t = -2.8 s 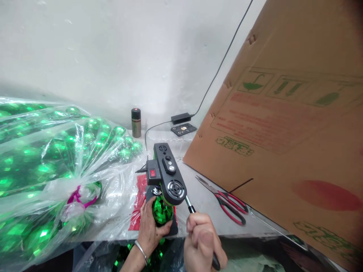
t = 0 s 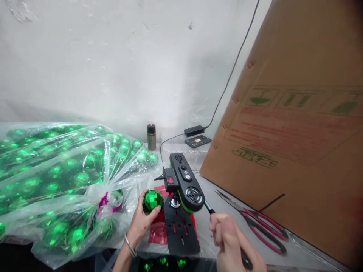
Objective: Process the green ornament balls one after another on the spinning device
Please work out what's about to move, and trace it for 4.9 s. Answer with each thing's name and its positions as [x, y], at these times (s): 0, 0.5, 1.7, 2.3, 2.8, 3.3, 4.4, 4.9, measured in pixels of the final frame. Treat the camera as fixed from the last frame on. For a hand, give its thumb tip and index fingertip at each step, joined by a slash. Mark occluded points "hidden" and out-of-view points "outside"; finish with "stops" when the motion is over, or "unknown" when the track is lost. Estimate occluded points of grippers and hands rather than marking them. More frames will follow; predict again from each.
green faceted ornament ball: [153, 202] [158, 224] [175, 224] [181, 227] stops
black-handled drill press lever: [227, 233] [227, 232] [229, 233] [229, 235] [225, 241] [226, 244] [224, 246] [219, 247]
left hand: [156, 203]/[149, 191] [153, 221]/[161, 221] [180, 234]/[166, 209] [187, 240]/[175, 210] [188, 241]/[177, 211] stops
right hand: [222, 215]/[213, 247] [225, 213]/[215, 245] [226, 216]/[220, 246] [225, 220]/[219, 250] [226, 234]/[214, 258] [223, 239]/[212, 260] [220, 242]/[211, 259] [217, 245]/[206, 264]

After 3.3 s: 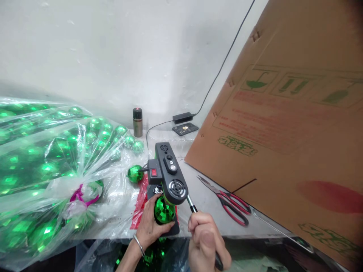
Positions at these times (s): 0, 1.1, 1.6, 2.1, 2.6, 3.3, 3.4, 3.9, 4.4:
green faceted ornament ball: [164, 211] [164, 211] [165, 210] [157, 236] hidden hidden hidden hidden hidden
green faceted ornament ball: [136, 175] [136, 175] [136, 175] [136, 175] [135, 175] [152, 212] [156, 213] [162, 217] [152, 208]
left hand: [170, 222]/[160, 195] [169, 222]/[160, 195] [169, 223]/[160, 197] [160, 243]/[152, 219] [140, 186]/[140, 173] [152, 208]/[142, 196] [157, 212]/[145, 197] [162, 225]/[151, 202] [144, 203]/[143, 196]
right hand: [202, 227]/[191, 245] [199, 230]/[189, 243] [196, 231]/[184, 247] [203, 212]/[196, 242] unknown

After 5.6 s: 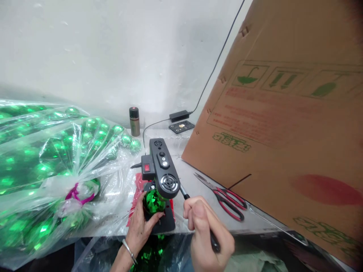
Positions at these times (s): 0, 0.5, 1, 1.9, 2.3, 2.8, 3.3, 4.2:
green faceted ornament ball: [155, 202] [149, 199] [161, 210] [159, 206] stops
black-handled drill press lever: [199, 218] [198, 219] [198, 219] [195, 224] stops
left hand: [156, 209]/[145, 191] [148, 199]/[143, 189] [161, 221]/[151, 200] [163, 217]/[152, 195] [163, 217]/[152, 196] stops
right hand: [197, 202]/[186, 231] [197, 203]/[188, 233] [196, 205]/[186, 232] [195, 216]/[185, 241] [197, 219]/[184, 239] [193, 221]/[183, 240] [196, 220]/[183, 240] [198, 220]/[181, 237]

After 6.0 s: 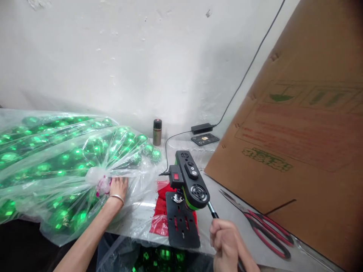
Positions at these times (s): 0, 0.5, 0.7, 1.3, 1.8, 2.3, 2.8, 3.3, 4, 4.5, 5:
green faceted ornament ball: hidden [151, 187] [160, 200] [173, 209] [183, 222] [181, 219] [181, 220] [184, 220] stops
black-handled drill press lever: [226, 238] [226, 238] [228, 237] [234, 231] [234, 233] [234, 231] [234, 232] [232, 236] [230, 240] [228, 240] [228, 242]
left hand: [129, 182]/[132, 182] [148, 181]/[150, 179] [156, 195]/[160, 194] [175, 211]/[165, 199] [184, 234]/[175, 208] [183, 232]/[174, 205] [183, 232]/[174, 206] [186, 234]/[178, 205] stops
right hand: [221, 227]/[214, 252] [224, 229]/[215, 254] [227, 225]/[217, 252] [231, 211]/[221, 242] [232, 217]/[221, 246] [232, 210]/[222, 242] [232, 214]/[222, 245] [232, 223]/[221, 252] [233, 232]/[216, 257] [232, 230]/[215, 257] [232, 234]/[215, 259]

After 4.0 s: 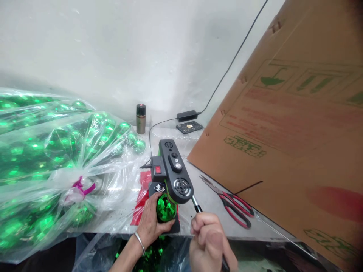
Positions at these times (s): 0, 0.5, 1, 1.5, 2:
black-handled drill press lever: [210, 233] [208, 233] [208, 234] [208, 232] [195, 232]
right hand: [213, 226]/[195, 250] [213, 225]/[195, 250] [212, 227]/[194, 250] [211, 226]/[193, 245] [201, 234]/[185, 245]

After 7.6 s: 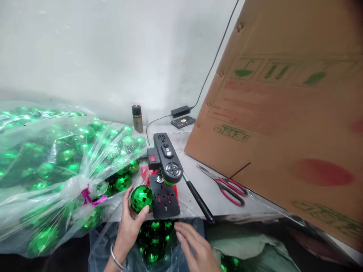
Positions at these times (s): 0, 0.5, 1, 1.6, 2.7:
green faceted ornament ball: [142, 199] [158, 194] [164, 195] [166, 197] [168, 199]
left hand: [143, 199]/[134, 186] [161, 196]/[149, 185] [169, 202]/[157, 185] [171, 204]/[159, 186] [171, 206]/[160, 188]

